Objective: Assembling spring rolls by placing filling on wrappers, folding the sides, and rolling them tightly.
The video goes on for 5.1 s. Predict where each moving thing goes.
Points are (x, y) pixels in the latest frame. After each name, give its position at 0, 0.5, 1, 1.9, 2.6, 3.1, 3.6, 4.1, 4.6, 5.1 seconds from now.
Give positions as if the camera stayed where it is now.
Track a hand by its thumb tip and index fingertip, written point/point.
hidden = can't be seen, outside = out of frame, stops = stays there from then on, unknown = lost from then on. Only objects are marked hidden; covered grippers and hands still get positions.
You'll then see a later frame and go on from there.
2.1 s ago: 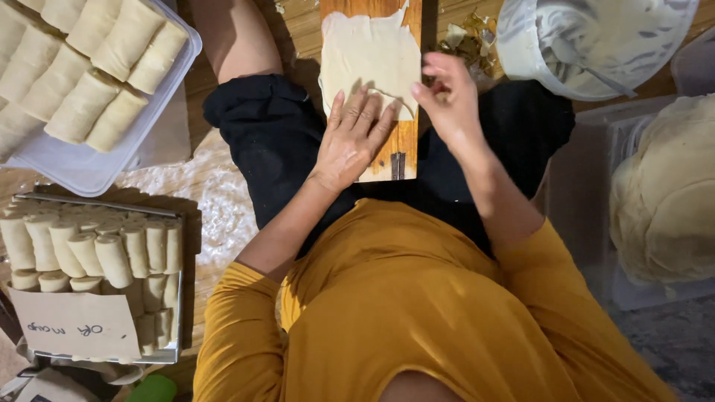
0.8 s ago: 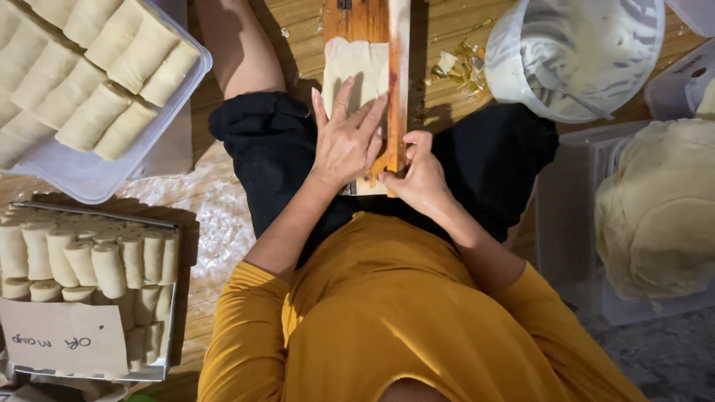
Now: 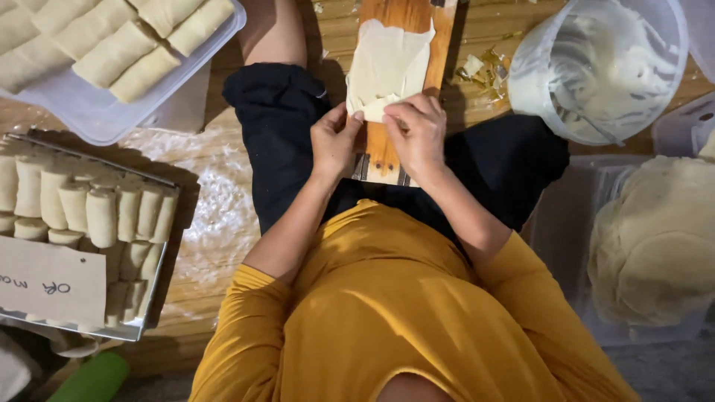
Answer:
spring roll wrapper with filling: (388, 70) (386, 61) (389, 79) (393, 78) (411, 76) (413, 77) (415, 73) (413, 72) (420, 65) (421, 53)
left hand: (366, 115)/(352, 103) (358, 104)/(356, 104) (384, 121)/(379, 105) (401, 124)/(385, 91) (394, 122)/(395, 112) (393, 108)/(393, 105) (397, 89)/(404, 83) (396, 83)/(394, 74) (409, 80)/(410, 63) (413, 41)/(401, 30)
right hand: (387, 116)/(386, 114) (368, 109)/(369, 111) (382, 63)/(388, 35) (402, 16)/(403, 23) (408, 135)/(417, 117) (430, 113)/(430, 120) (433, 95)/(427, 93) (431, 93)/(426, 82) (437, 71)/(431, 63) (442, 53)/(436, 46)

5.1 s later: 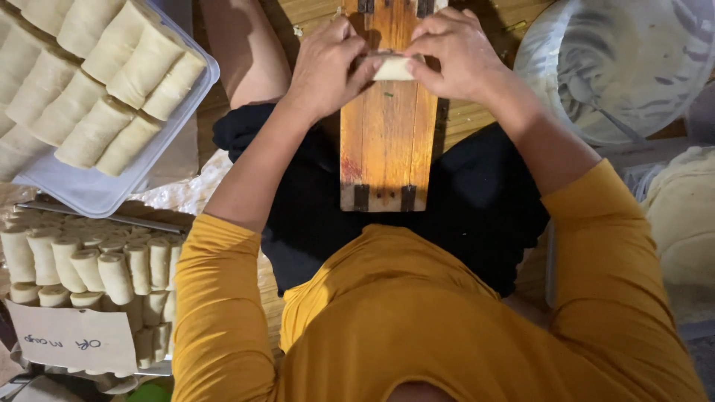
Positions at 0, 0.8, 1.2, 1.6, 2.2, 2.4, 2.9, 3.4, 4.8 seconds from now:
spring roll wrapper with filling: (392, 68) (394, 54) (380, 90) (381, 87) (338, 113) (270, 165) outside (19, 218) outside
left hand: (379, 59)/(365, 49) (372, 44)/(370, 35) (359, 77)/(339, 56) (373, 108)/(348, 47) (293, 110)/(304, 114) (228, 191)/(231, 182) outside (8, 238)/(19, 254) (240, 104)/(228, 78)
right hand: (416, 63)/(409, 55) (407, 55)/(398, 38) (404, 79)/(420, 63) (368, 114)/(418, 53) (342, 114)/(329, 95) (279, 188)/(257, 160) (11, 247)/outside outside unknown

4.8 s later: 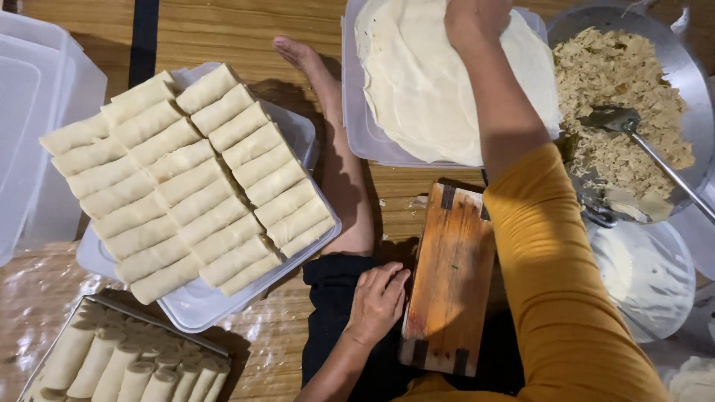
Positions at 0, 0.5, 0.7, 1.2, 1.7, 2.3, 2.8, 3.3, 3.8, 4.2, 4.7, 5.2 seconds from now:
thin torn spring roll wrapper: hidden hidden hidden (393, 71) (401, 52) (398, 76) (410, 150) (410, 157) (433, 164) (484, 329) outside outside
left hand: (401, 286)/(406, 269) (400, 290)/(404, 273) (398, 287)/(402, 272) (370, 226)/(369, 204) (386, 3)/(369, 16) (372, 35)/(370, 50) (409, 165)/(408, 169) (398, 179)/(395, 153) (431, 193)/(429, 192) (504, 340)/(501, 330) outside outside

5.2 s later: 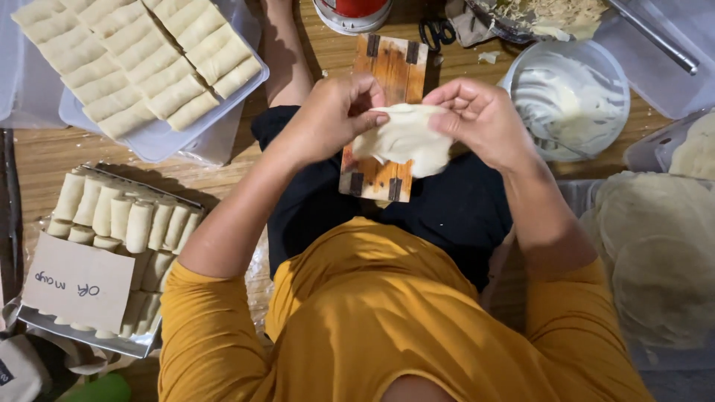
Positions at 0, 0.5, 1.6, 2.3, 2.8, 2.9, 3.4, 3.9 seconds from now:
thin torn spring roll wrapper: (402, 136) (417, 111) (395, 103) (395, 113) stops
left hand: (381, 120)/(374, 115) (382, 108)/(367, 110) (372, 120)/(376, 113) (369, 151)/(371, 123) (379, 138)/(382, 137) (377, 137)/(380, 134) (371, 142)/(379, 135) (370, 127)/(369, 126)
right hand: (433, 126)/(429, 104) (452, 109)/(447, 93) (420, 128)/(414, 120) (401, 154)/(405, 136) (408, 142)/(409, 146) (407, 143)/(409, 147) (384, 134)/(388, 135) (375, 135)/(381, 132)

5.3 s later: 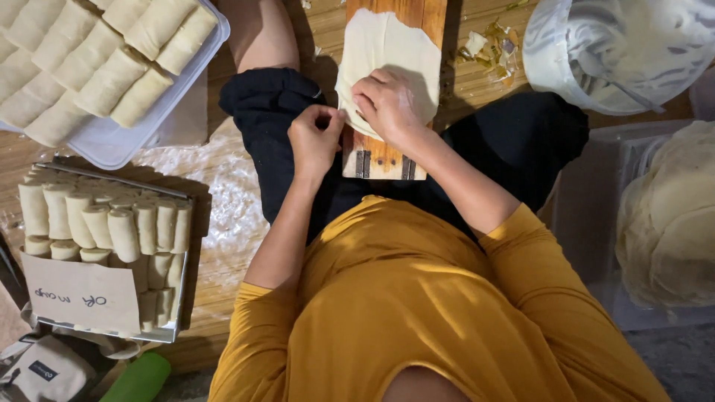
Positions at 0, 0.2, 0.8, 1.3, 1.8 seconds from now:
thin torn spring roll wrapper: (388, 71) (391, 69) (419, 82) stops
left hand: (341, 114)/(338, 120) (338, 112)/(339, 112) (357, 97)/(359, 82) (371, 77)/(376, 57) (366, 84)/(368, 65)
right hand: (361, 96)/(361, 100) (377, 111)/(377, 115) outside outside outside

